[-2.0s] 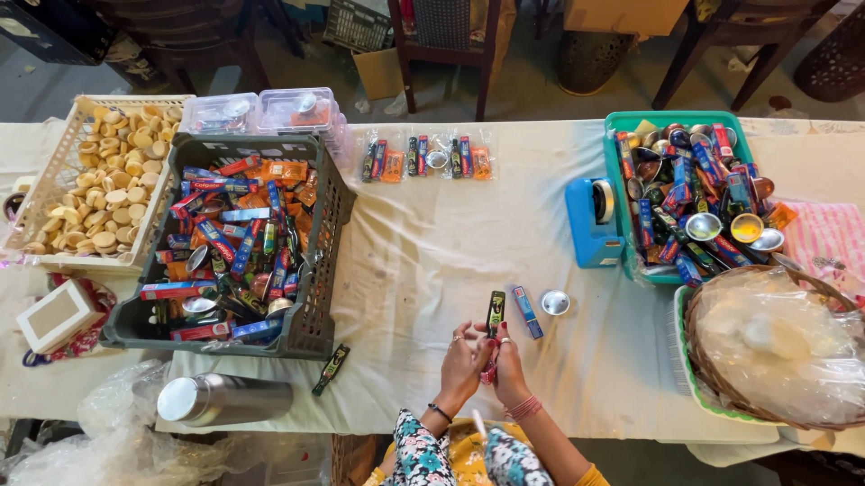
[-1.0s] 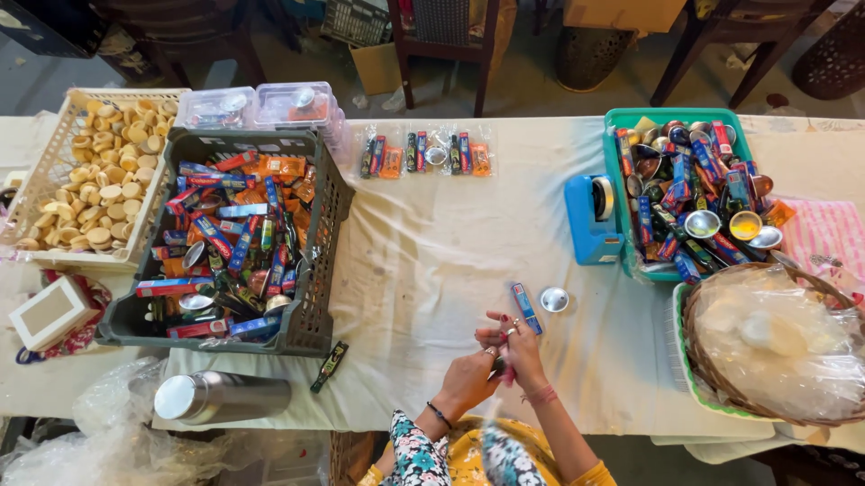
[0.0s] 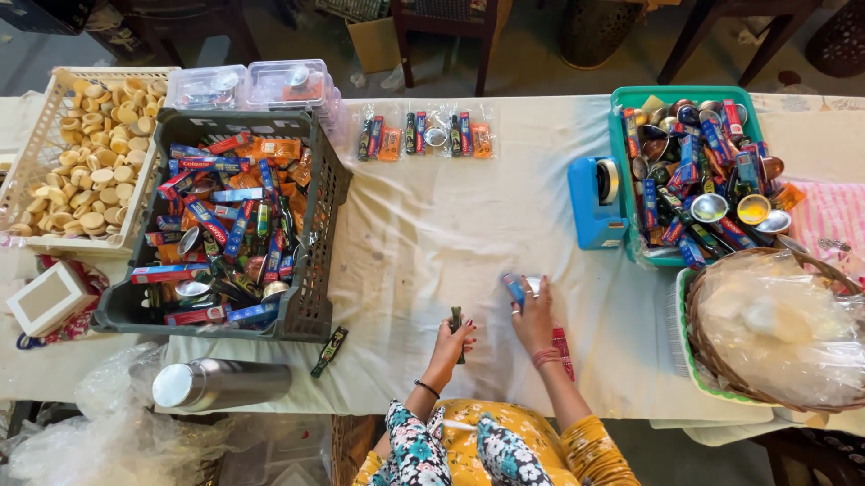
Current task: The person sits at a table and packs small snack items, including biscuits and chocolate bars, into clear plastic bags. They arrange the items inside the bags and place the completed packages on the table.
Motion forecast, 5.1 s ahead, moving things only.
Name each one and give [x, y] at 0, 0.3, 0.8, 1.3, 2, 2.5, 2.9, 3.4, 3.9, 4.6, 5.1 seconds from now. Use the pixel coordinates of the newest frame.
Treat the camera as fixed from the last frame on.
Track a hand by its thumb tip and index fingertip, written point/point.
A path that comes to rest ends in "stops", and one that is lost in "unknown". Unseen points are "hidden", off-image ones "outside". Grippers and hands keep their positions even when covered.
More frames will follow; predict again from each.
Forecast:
black and green miniature packet: [457, 333] [472, 309] [479, 307] [509, 278] [500, 280] [494, 272] stops
red and blue miniature box: [515, 290] [487, 303] [487, 298] [521, 273] [509, 271] stops
small shiny metal bowl: [535, 285] [501, 296] [505, 292] [536, 267] [529, 270] [523, 262] stops
left hand: [469, 323]/[463, 317] [475, 320]/[458, 299] [473, 323]/[471, 304] [475, 348]/[475, 321] [477, 362]/[478, 335] [466, 362]/[473, 341] [468, 342]/[469, 332] stops
right hand: [515, 304]/[523, 275] [492, 320]/[496, 288] [482, 325]/[493, 289] [519, 291]/[529, 261] [506, 295]/[523, 263] [524, 339]/[542, 304] [564, 339]/[586, 312] [806, 257]/[837, 245] [783, 260]/[806, 251] [786, 263]/[801, 261] [779, 265]/[797, 257]

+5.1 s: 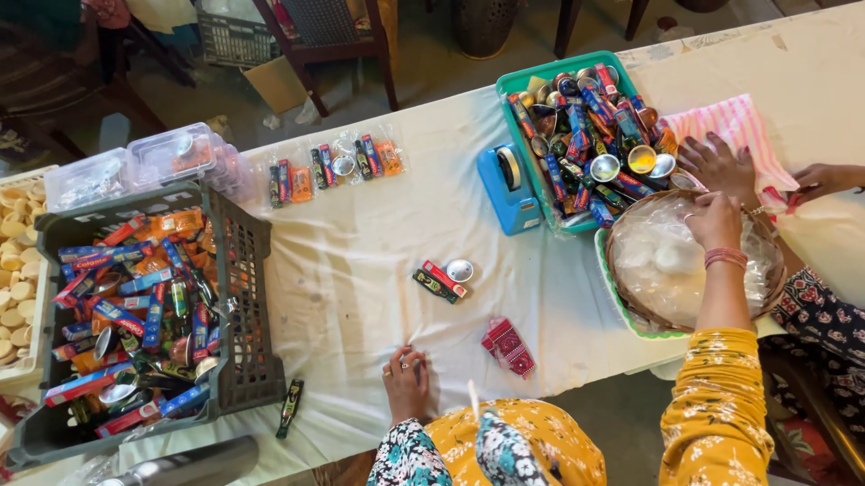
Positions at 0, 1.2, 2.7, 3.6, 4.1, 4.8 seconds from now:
small clear plastic bag: hidden hidden hidden [607, 205] [507, 245] [432, 333]
left hand: [423, 365]/[420, 355] [424, 366]/[422, 357] [604, 231]/[596, 216] [584, 184]/[584, 189] [467, 223]/[478, 223] [381, 325]/[401, 322]
right hand: [685, 214]/[697, 203] [703, 190]/[703, 183] [634, 246]/[666, 210] [655, 245]/[674, 225] [633, 241]/[678, 205] [446, 324]/[443, 318]

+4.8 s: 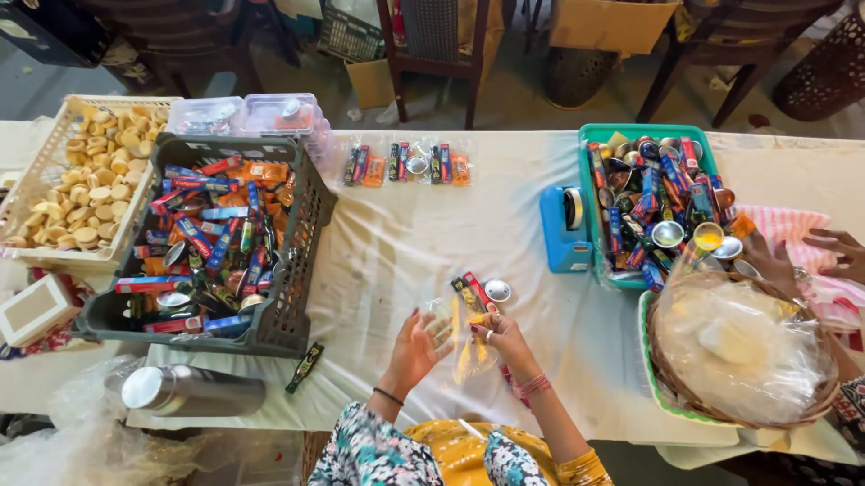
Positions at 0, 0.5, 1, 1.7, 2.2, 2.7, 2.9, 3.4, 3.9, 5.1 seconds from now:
black and green miniature packet: [468, 296] [468, 296] [468, 296] [480, 272] [482, 284] [489, 309] [481, 313] [452, 318] [446, 358] [430, 353]
small clear plastic bag: [459, 335] [443, 341] [414, 336] [436, 328] [432, 335] [440, 341] [446, 340] [459, 369] [467, 366] [454, 340]
left hand: [415, 312]/[433, 315] [417, 333]/[427, 330] [415, 319]/[418, 318] [431, 319]/[436, 317] [440, 325]/[441, 321] [445, 330]/[445, 324] [455, 339]/[454, 319] [456, 338]/[471, 330] [456, 333]/[469, 331] [445, 337]/[452, 327]
right hand: [475, 330]/[473, 325] [473, 342]/[471, 341] [496, 289]/[501, 278] [478, 286]/[485, 268] [500, 294]/[485, 273] [501, 315]/[487, 298] [489, 320]/[480, 296] [459, 314]/[464, 288] [454, 315]/[455, 316] [502, 297]/[514, 286]

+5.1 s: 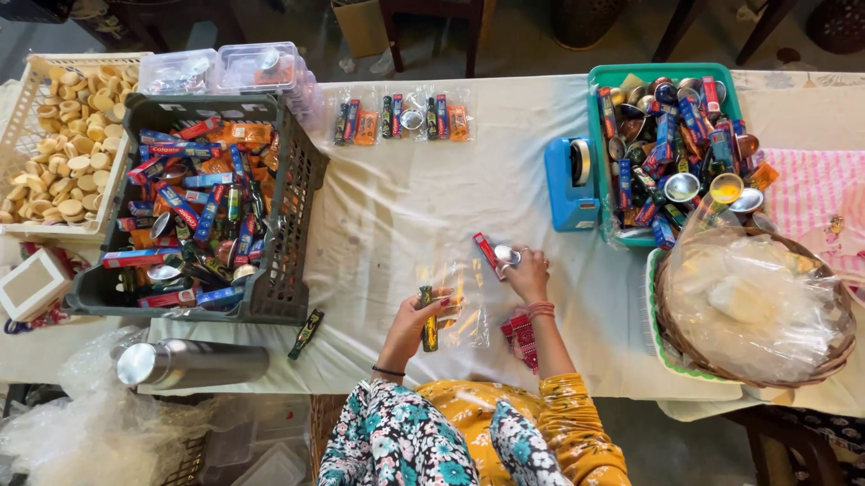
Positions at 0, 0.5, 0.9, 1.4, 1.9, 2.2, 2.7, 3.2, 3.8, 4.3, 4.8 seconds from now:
black and green miniature packet: [428, 319] [425, 322] [425, 320] [426, 317] [430, 315] [435, 313] [438, 322] [443, 323] [444, 322] [448, 324] [448, 329]
red and blue miniature box: [489, 255] [482, 242] [507, 226] [505, 213] [444, 264] [457, 263] [470, 271] [509, 284] [510, 294] [520, 283] [509, 305]
small shiny metal bowl: [506, 255] [497, 258] [482, 279] stops
small clear plastic bag: [453, 305] [445, 306] [446, 309] [447, 308] [449, 310] [452, 314] [460, 320] [467, 321] stops
left hand: [443, 302]/[450, 291] [442, 301]/[447, 299] [444, 302]/[445, 300] [448, 301]/[447, 299] [452, 304]/[451, 300] [460, 310]/[460, 307] [458, 305]/[462, 290] [460, 306]/[463, 287] [457, 301]/[461, 297] [454, 306]/[466, 296] [456, 312]/[471, 302]
right hand: [502, 260]/[515, 247] [482, 262]/[492, 251] [507, 243]/[505, 239] [509, 235]/[511, 218] [485, 267]/[499, 199] [481, 268]/[488, 208] [476, 263]/[489, 225] [480, 259]/[489, 232] [482, 271]/[470, 254] [481, 269]/[471, 252] [484, 282]/[468, 261]

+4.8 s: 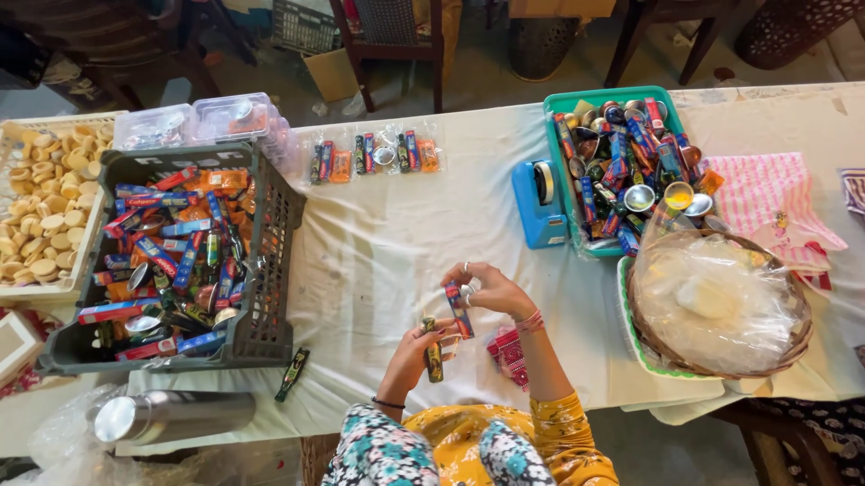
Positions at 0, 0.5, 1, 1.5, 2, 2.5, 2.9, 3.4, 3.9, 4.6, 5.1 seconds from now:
black and green miniature packet: [432, 350] [431, 347] [429, 336] [420, 337] [404, 327] [403, 323] [398, 322] [390, 318] [397, 319] [408, 323] [412, 337]
red and blue miniature box: [459, 311] [446, 303] [441, 315] [432, 327] [413, 314] [409, 312] [404, 309] [404, 310] [411, 315] [424, 321] [427, 336]
small shiny metal bowl: [470, 288] [470, 288] [470, 288] [470, 288] hidden hidden hidden [455, 296] [459, 246] [426, 296] [427, 315]
small clear plastic bag: [454, 340] [450, 336] [447, 328] [433, 319] [422, 309] [426, 304] [421, 300] [411, 301] [419, 307] [428, 320] [435, 330]
left hand: [439, 332]/[453, 321] [441, 328]/[449, 318] [442, 315]/[451, 305] [428, 312]/[438, 303] [406, 307]/[403, 287] [403, 317]/[401, 288] [403, 311]/[410, 289] [412, 306]/[406, 289] [417, 307]/[414, 289] [434, 320]/[433, 301] [434, 328]/[437, 311]
right hand: [463, 300]/[446, 281] [450, 290]/[443, 270] [442, 281]/[445, 284] [448, 302]/[439, 282] [446, 311]/[446, 310] [442, 296]/[447, 288] [440, 295]/[447, 287] [461, 297]/[466, 276] [470, 251]/[469, 232] [450, 287]/[435, 277] [438, 314]/[441, 298]

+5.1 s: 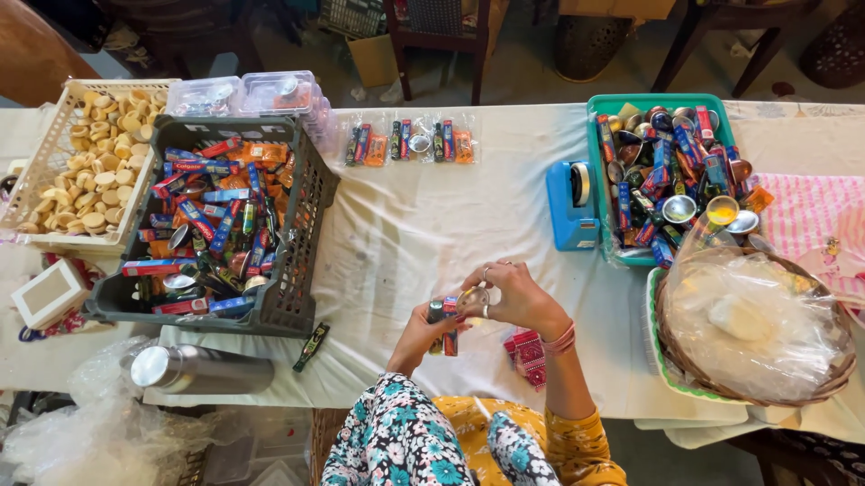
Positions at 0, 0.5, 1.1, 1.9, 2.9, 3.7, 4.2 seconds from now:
black and green miniature packet: [435, 325] [434, 323] [434, 310] [428, 304] [474, 183] [489, 132] [484, 132]
red and blue miniature box: [450, 325] [448, 324] [446, 316] [437, 292] [484, 179] [499, 126] [494, 127]
small shiny metal bowl: [470, 297] [467, 309] [460, 324] [460, 298] [499, 192] [513, 137] [510, 138]
small clear plastic bag: [458, 320] [455, 317] [453, 318] [444, 293] [491, 174] [502, 122] [501, 125]
left hand: [458, 318]/[462, 302] [456, 310]/[461, 301] [454, 309]/[456, 300] [419, 275]/[433, 265] [437, 305]/[418, 282] unknown
right hand: [465, 303]/[469, 288] [483, 297]/[467, 291] [474, 307]/[463, 303] [464, 293]/[446, 274] [506, 181]/[500, 176] [518, 123]/[521, 120] [508, 173]/[532, 158]

